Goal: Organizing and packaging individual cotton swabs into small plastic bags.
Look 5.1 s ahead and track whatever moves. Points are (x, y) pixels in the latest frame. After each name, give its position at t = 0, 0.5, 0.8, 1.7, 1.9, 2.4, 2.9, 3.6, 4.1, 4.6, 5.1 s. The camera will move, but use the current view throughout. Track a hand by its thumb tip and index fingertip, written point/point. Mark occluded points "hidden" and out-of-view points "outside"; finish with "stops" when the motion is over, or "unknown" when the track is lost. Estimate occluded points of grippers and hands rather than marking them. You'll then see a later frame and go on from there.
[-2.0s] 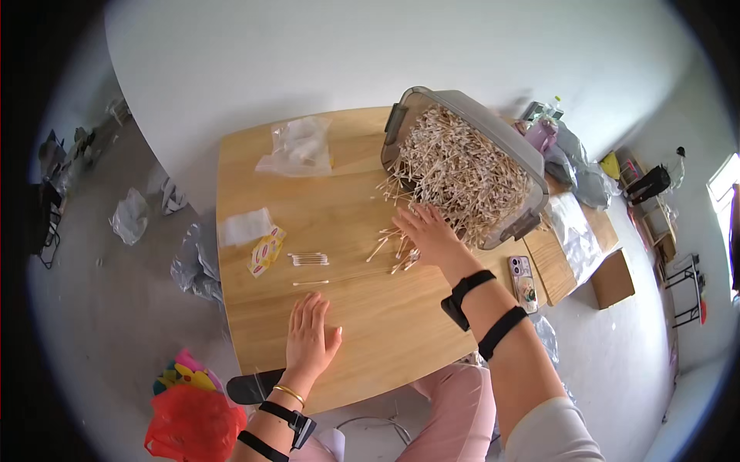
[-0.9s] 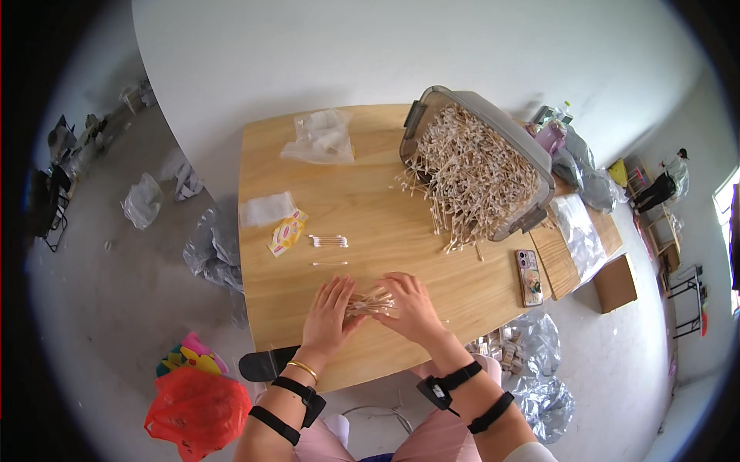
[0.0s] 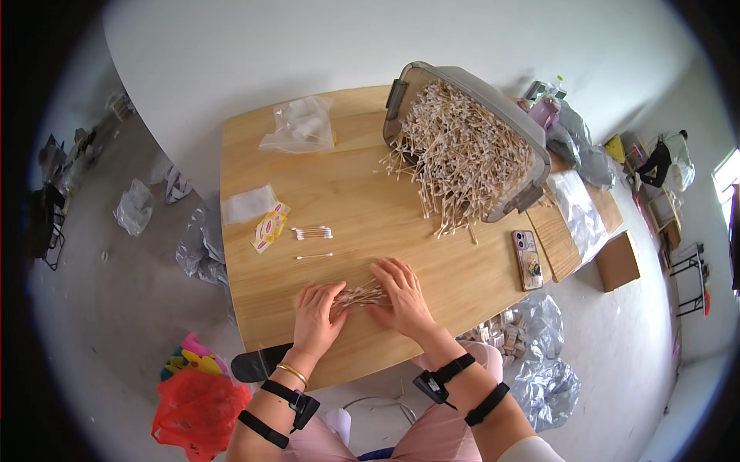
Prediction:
bunch of cotton swabs: (361, 297) (331, 300) (339, 301) (348, 306) (352, 305) (348, 310) (337, 311) (331, 302) (332, 311) (321, 314) (326, 315)
left hand: (346, 311)/(343, 286) (327, 313)/(323, 289) (335, 315)/(327, 286) (350, 318)/(342, 295) (346, 319)/(338, 297) (341, 324)/(337, 301) (338, 325)/(326, 293) (341, 318)/(322, 282) (333, 328)/(319, 294) (320, 339)/(311, 308) (325, 334)/(315, 293)
right hand: (373, 300)/(376, 270) (342, 309)/(339, 284) (350, 310)/(350, 280) (361, 316)/(355, 292) (370, 317)/(365, 292) (357, 316)/(353, 291) (373, 307)/(377, 283) (363, 308)/(368, 286) (355, 305)/(361, 283) (347, 306)/(352, 286) (348, 306)/(353, 288)

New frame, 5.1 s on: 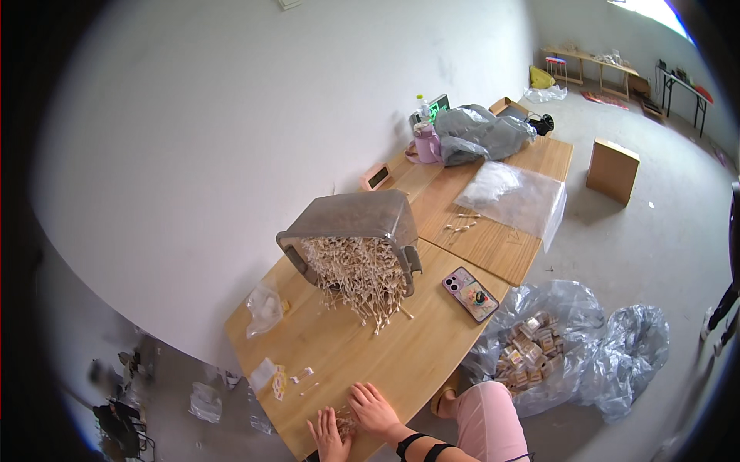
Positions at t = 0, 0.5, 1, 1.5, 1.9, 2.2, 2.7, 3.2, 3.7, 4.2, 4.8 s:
left hand: (354, 433)/(330, 410) (354, 429)/(323, 406) (359, 432)/(320, 416) (360, 434)/(325, 409) (371, 423)/(333, 412) (377, 430)/(342, 415) (367, 419)/(335, 403) unknown
right hand: (352, 410)/(351, 396) (364, 404)/(362, 390) (343, 414)/(335, 403) (364, 408)/(355, 401) (363, 410)/(355, 402) (361, 410)/(354, 401) stops

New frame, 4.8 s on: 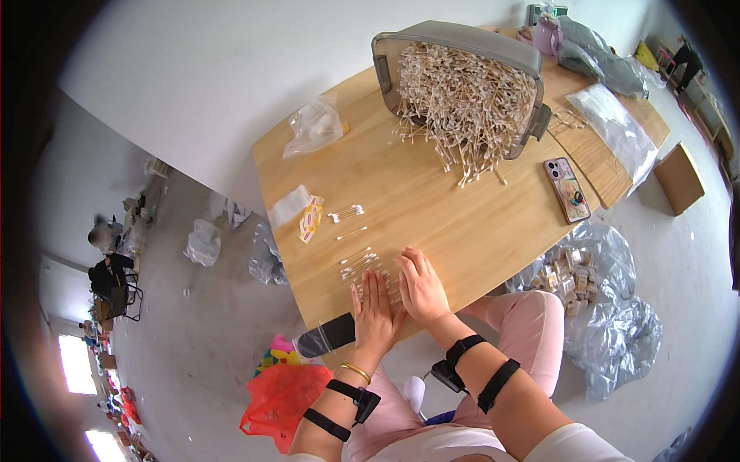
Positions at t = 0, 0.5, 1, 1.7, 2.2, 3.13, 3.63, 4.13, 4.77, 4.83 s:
bunch of cotton swabs: (368, 275) (369, 275) (374, 279) (375, 283) (372, 289) (376, 286) stops
left hand: (406, 309)/(377, 277) (404, 302)/(376, 270) (386, 281)/(356, 254) (402, 306)/(373, 272) (390, 326)/(347, 288) (358, 276)/(338, 256) (386, 308)/(349, 279) unknown
right hand: (404, 276)/(400, 260) (403, 275)/(400, 260) (403, 276)/(401, 259) (404, 277)/(401, 260) (406, 277)/(401, 259) (379, 261)/(375, 239) (421, 272)/(412, 253) (416, 279)/(409, 262) stops

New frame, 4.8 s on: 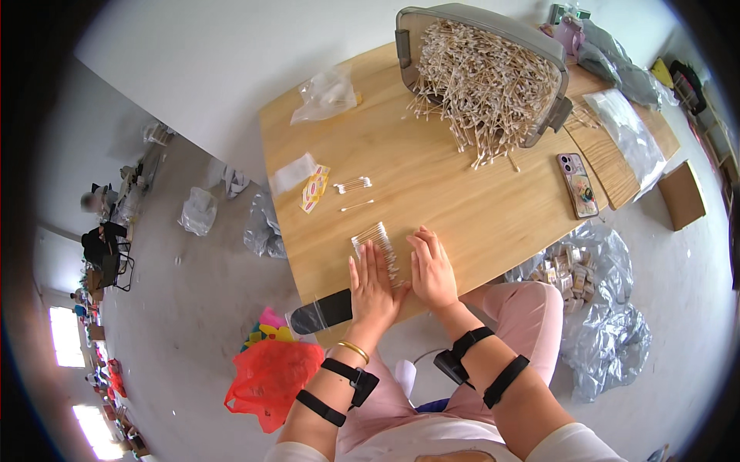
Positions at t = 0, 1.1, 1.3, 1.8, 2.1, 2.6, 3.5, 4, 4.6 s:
small bunch of cotton swabs: hidden hidden hidden hidden hidden (477, 137) (392, 187) (405, 191) (411, 201)
left hand: (408, 283)/(375, 247) (392, 250)/(362, 216) (383, 234)/(355, 201) (387, 248)/(363, 217) (393, 249)/(365, 218) unknown
right hand: (415, 255)/(411, 238) (411, 256)/(410, 240) (411, 257)/(410, 241) (407, 257)/(408, 240) (442, 190)/(457, 167) (460, 142)/(469, 132) (402, 198)/(385, 167) (416, 201)/(419, 185) (428, 208)/(427, 186)

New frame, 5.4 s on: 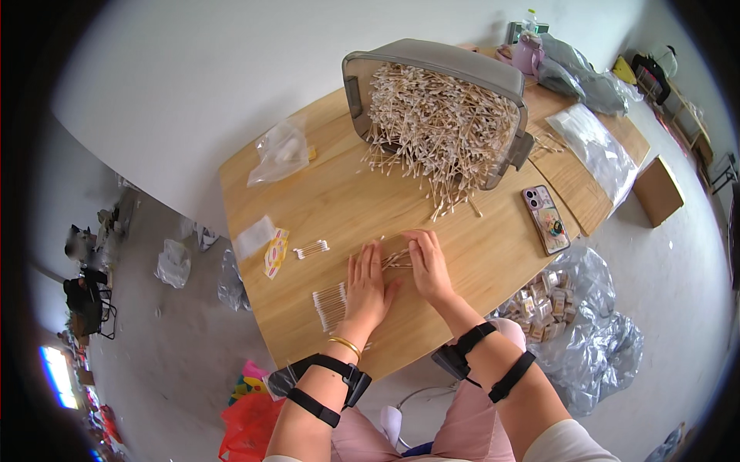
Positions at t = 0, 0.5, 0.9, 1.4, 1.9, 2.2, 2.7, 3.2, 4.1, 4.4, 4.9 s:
small bunch of cotton swabs: (394, 260) (381, 265) (374, 266) (376, 267) (378, 261) (380, 262) (382, 263) (376, 257) (378, 261) (377, 258) (371, 250)
left hand: (396, 281)/(377, 245) (387, 281)/(371, 243) (373, 294)/(361, 258) (364, 279)/(360, 268) (373, 278)/(374, 253) (390, 288)/(372, 252) (384, 278)/(371, 245) (389, 278)/(370, 238) (396, 282)/(370, 241) (399, 276)/(367, 237) (396, 267)/(369, 228)
right hand: (411, 243)/(406, 234) (424, 245)/(419, 238) (418, 252)/(416, 246) (416, 252)/(415, 248) (413, 254)/(413, 249) (414, 251)/(410, 239) (404, 246)/(402, 231) (416, 250)/(415, 240) stops

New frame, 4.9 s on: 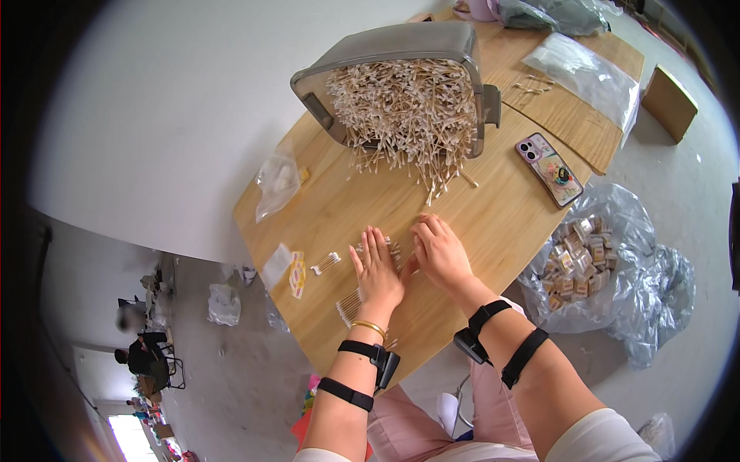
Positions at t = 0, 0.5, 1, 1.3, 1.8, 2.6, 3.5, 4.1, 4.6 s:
small bunch of cotton swabs: (382, 249) (380, 242) (378, 234) (377, 230) (382, 244) (392, 252) (388, 252) (385, 242) (381, 233)

